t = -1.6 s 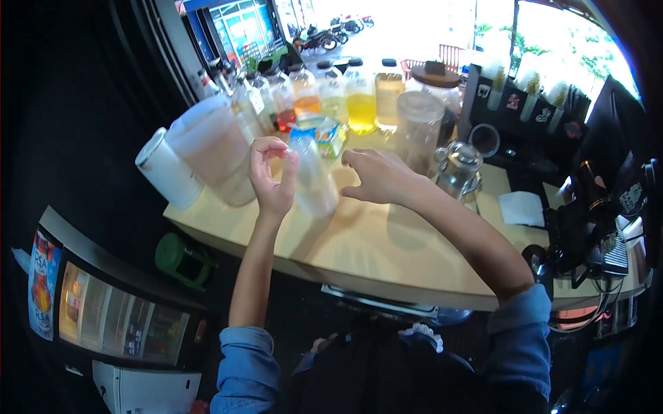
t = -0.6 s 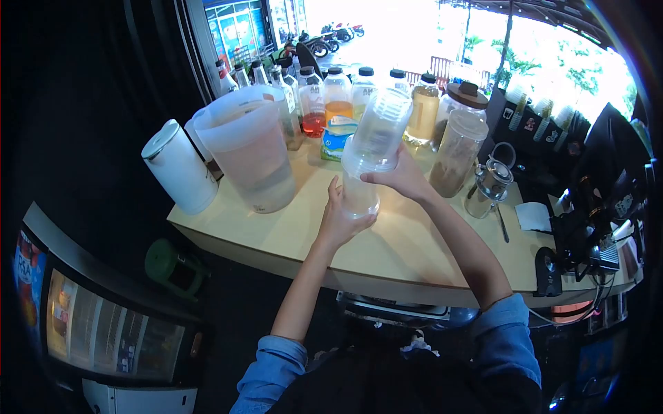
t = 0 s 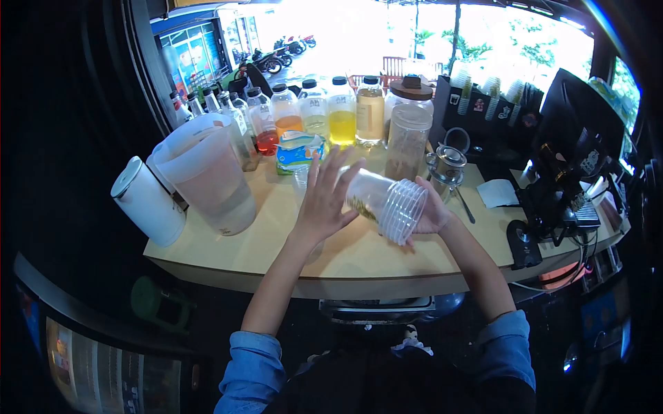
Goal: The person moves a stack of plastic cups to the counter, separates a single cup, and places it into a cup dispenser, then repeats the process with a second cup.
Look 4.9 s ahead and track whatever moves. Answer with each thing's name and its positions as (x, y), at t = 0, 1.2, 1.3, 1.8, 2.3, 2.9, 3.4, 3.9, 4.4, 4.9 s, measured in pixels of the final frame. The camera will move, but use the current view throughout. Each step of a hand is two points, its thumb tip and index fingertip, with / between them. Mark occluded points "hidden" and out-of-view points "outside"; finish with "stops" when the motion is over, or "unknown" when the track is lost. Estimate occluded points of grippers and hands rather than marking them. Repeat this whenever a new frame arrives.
short stack of clear printed plastic cups: (383, 203) (398, 222) (398, 223) (400, 223) (399, 224) (399, 225) (398, 226) (388, 228) (399, 212) (437, 159)
left hand: (355, 204)/(358, 159) (402, 251)/(396, 199) (401, 252)/(397, 199) (403, 247)/(400, 204) (403, 246)/(401, 205) (403, 247)/(402, 206) (403, 249)/(403, 205) (380, 250)/(370, 208) (395, 231)/(377, 194) (446, 154)/(412, 135)
right hand: (417, 174)/(382, 193) (411, 215)/(402, 221) (411, 216)/(402, 222) (415, 223)/(412, 225) (418, 225)/(416, 211) (414, 227)/(412, 212) (412, 226)/(409, 214) (412, 230)/(410, 210) (430, 225)/(434, 193) (469, 185)/(477, 153)

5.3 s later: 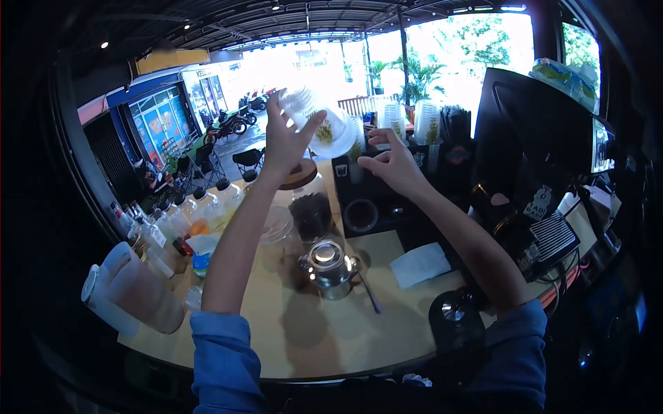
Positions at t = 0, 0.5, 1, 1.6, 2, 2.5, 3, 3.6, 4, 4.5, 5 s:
short stack of clear printed plastic cups: (317, 122) (343, 127) (341, 126) (345, 132) stops
short stack of clear printed plastic cups: (195, 299) (195, 299) (195, 299) (195, 299) (195, 299) (212, 308) (244, 320) (244, 319) (247, 341) (258, 345) (258, 343)
left hand: (325, 116)/(288, 93) (353, 113)/(330, 97) (357, 132)/(332, 104) (334, 151)/(333, 116) (195, 270)/(183, 246) (224, 341)/(203, 311) (223, 353)/(192, 303) (236, 329)/(234, 314) (257, 362)/(235, 321) (271, 362)/(259, 325) (273, 360)/(260, 326)
right hand: (359, 162)/(372, 137) (363, 112)/(372, 96) (349, 112)/(347, 106) (334, 126)/(334, 111) (238, 293)/(232, 268) (214, 333)/(219, 296) (255, 315)/(246, 320) (276, 316)/(271, 312) (272, 348)/(272, 343) (281, 356)/(280, 344) (274, 356)/(274, 347)

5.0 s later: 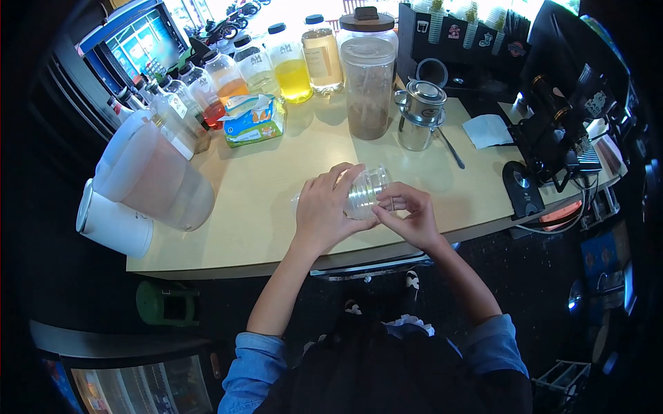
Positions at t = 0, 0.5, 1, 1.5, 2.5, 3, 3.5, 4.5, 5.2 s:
left hand: (375, 218)/(362, 169) (372, 217)/(362, 174) (371, 217)/(362, 176) (377, 220)/(357, 171) (358, 220)/(350, 185) (358, 219)/(349, 185) (358, 220)/(348, 185) (346, 224)/(336, 175) (350, 223)/(341, 183)
right hand: (377, 212)/(378, 197) (409, 207)/(403, 186) (398, 212)/(392, 177) (369, 211)/(369, 195) (389, 208)/(382, 179) (392, 197)/(381, 174) (391, 201)/(380, 175) (379, 203)/(380, 180) (378, 212)/(370, 186)

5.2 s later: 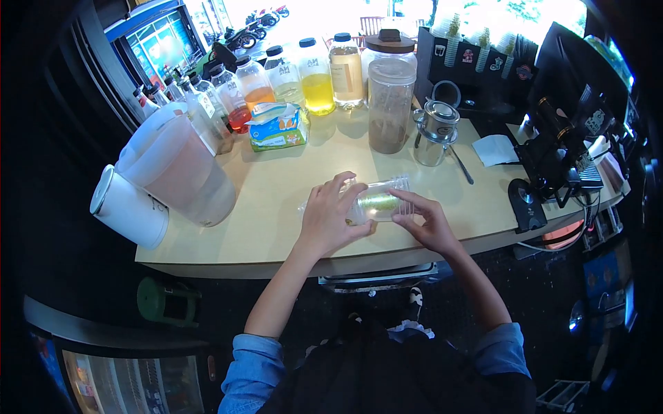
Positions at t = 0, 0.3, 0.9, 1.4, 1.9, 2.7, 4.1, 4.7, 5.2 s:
short stack of clear printed plastic cups: (371, 203) (366, 203) (368, 204) (374, 205) (380, 196) (369, 197) (396, 170) (455, 68) outside
left hand: (370, 225)/(364, 188) (363, 231)/(351, 181) (367, 231)/(356, 183) (369, 232)/(360, 186) (359, 227)/(352, 190) (351, 207)/(355, 204) (393, 170)/(367, 147) (491, 65)/(454, 32) outside
right hand: (396, 216)/(390, 192) (382, 213)/(384, 200) (381, 216)/(387, 203) (392, 215)/(398, 202) (412, 203)/(418, 189) (404, 200)/(395, 180) (424, 180)/(432, 148) (487, 88)/(494, 69) (497, 14)/(500, 12)

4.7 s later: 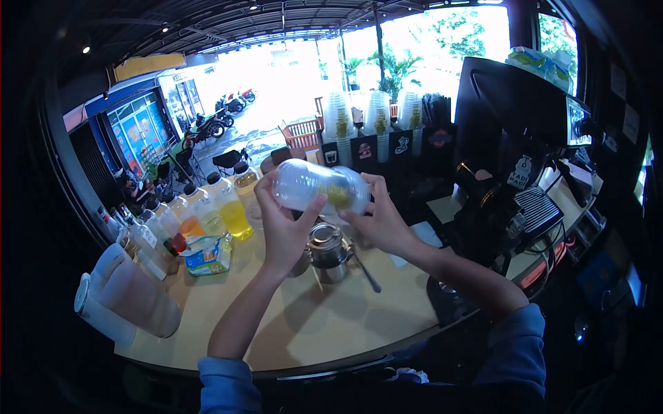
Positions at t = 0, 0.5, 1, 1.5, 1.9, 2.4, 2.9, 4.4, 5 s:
short stack of clear printed plastic cups: (322, 189) (335, 81) (405, 73) (402, 72) (406, 81) (411, 100) (408, 98) (417, 101) (417, 101)
left hand: (323, 197)/(282, 172) (351, 75)/(315, 60) (416, 71)/(386, 52) (410, 68)/(379, 48) (416, 78)/(387, 53) (422, 97)/(404, 67) (412, 100)/(407, 76) outside (508, 373)/(503, 370)
right hand: (341, 213)/(359, 179) (367, 98)/(378, 89) (442, 75)/(451, 73) (421, 106)/(437, 75) (422, 107)/(453, 83) (427, 93)/(454, 89) (417, 78)/(414, 75) outside outside

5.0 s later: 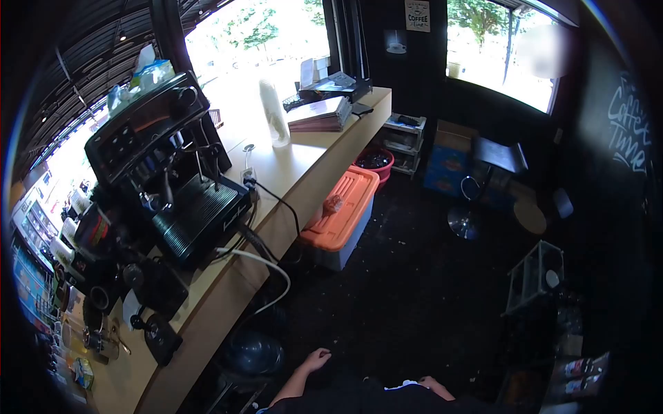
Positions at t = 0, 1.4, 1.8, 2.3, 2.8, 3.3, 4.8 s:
tall stack of translucent plastic cups: (275, 114) (259, 117) (260, 118) (259, 118) (253, 121) (282, 224) (71, 378)
left hand: (329, 356)/(327, 353) (259, 136)/(258, 143) (265, 135)/(265, 138) (267, 140)/(269, 141) (272, 140)/(266, 145) (325, 259)/(310, 251) (95, 408)/(94, 398)
right hand: (412, 384)/(414, 383) (284, 124)/(277, 129) (287, 124)/(279, 132) (289, 124)/(279, 131) (289, 129)/(277, 136) (323, 213)/(308, 233) (97, 385)/(94, 384)

